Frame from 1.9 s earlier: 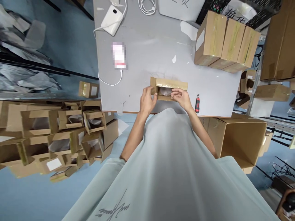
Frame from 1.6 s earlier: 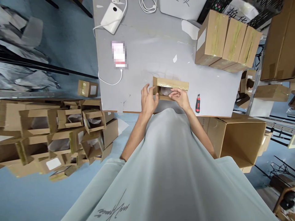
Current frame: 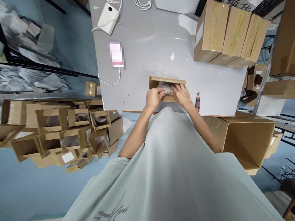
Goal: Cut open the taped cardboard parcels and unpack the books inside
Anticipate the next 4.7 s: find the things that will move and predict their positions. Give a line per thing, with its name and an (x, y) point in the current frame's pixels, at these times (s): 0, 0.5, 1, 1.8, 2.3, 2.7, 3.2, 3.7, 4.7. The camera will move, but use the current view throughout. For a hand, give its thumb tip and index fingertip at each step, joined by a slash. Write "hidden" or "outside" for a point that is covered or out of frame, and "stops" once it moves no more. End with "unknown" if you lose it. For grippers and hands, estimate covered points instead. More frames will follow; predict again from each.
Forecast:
open cardboard box with plastic padding: (167, 89) (169, 88) (168, 89) (166, 89) (162, 84) stops
small pink illustrated book: hidden (178, 89) (178, 89) (180, 86) (176, 84) (175, 70) (170, 86) (159, 94) (170, 90)
right hand: (175, 93)/(171, 87) (179, 93)/(179, 89) (184, 94)/(181, 93) (182, 93)/(178, 88) (184, 92)/(182, 87) (192, 89)/(188, 88) (185, 97)/(184, 96) (165, 103)/(167, 99) (174, 100)/(175, 93)

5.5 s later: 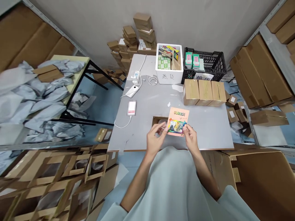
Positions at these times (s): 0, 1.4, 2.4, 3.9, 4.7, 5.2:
small pink illustrated book: (177, 122) (179, 122) (180, 123) (175, 120) (178, 124) (170, 131)
left hand: (169, 128)/(169, 124) (175, 130)/(175, 130) (177, 130)/(176, 128) (173, 127)/(172, 128) (173, 128)/(172, 122) (160, 128)/(162, 129)
right hand: (183, 126)/(181, 130) (187, 129)/(183, 126) (189, 129)/(184, 128) (186, 129)/(185, 122) (186, 128)/(182, 129) (180, 129)/(174, 127)

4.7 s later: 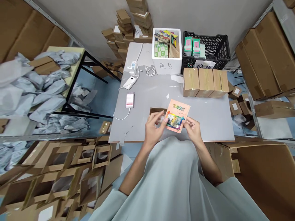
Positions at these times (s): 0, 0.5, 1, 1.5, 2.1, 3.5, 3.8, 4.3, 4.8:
open cardboard box with plastic padding: (160, 115) (160, 115) (160, 115) (160, 115) (160, 115) (132, 140) (90, 174) outside outside
small pink illustrated book: (177, 116) (168, 123) (167, 122) (167, 103) (162, 45) stops
left hand: (168, 119)/(167, 113) (154, 118)/(156, 119) (156, 116)/(158, 117) (153, 98)/(157, 95) (138, 75)/(139, 72) (117, 150)/(127, 146) (77, 187)/(99, 172) outside outside
right hand: (182, 119)/(177, 120) (175, 119)/(170, 118) (167, 117)/(166, 117) (163, 101)/(167, 97) (169, 73)/(172, 75) (155, 129)/(155, 127) (125, 150)/(130, 143) outside outside

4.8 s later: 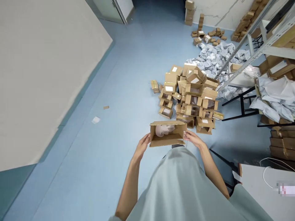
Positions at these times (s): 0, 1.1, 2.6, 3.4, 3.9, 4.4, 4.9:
open cardboard box with plastic padding: (168, 133) (161, 78) hidden hidden hidden hidden hidden
left hand: (152, 134)/(154, 133) (147, 82)/(149, 81) outside/(239, 215) outside outside outside outside
right hand: (183, 133)/(181, 132) (171, 84)/(172, 87) outside outside outside outside outside

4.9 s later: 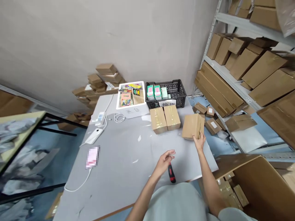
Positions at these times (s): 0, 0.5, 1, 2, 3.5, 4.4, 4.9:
taped cardboard parcel with white label: (193, 126) (139, 173) (130, 182) (137, 175) (133, 178) (140, 177) (135, 174)
left hand: (173, 157)/(174, 152) (122, 173)/(125, 167) (116, 190)/(119, 183) (127, 194)/(128, 183) (117, 184)/(120, 180) (128, 195)/(130, 184) (123, 186)/(127, 179)
right hand: (193, 135)/(199, 131) (153, 192)/(153, 174) (150, 190)/(142, 176) (152, 176)/(156, 166) (152, 168)/(154, 168) (154, 182)/(156, 171) (150, 172)/(154, 168)

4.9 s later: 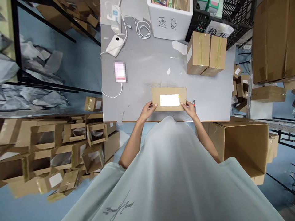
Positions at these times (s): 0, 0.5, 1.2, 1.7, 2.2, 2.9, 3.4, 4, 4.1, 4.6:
taped cardboard parcel with white label: (169, 99) (168, 101) (168, 99) (167, 100) (166, 102) (167, 101) (176, 105) (171, 104) stops
right hand: (181, 103)/(180, 102) (184, 105)/(181, 105) (180, 108)/(180, 105) (184, 100)/(181, 104) (184, 103)/(182, 103) (177, 106)/(179, 101) (186, 103)/(187, 100) (181, 103)/(178, 105) (179, 105)/(176, 104) (184, 96)/(177, 100)

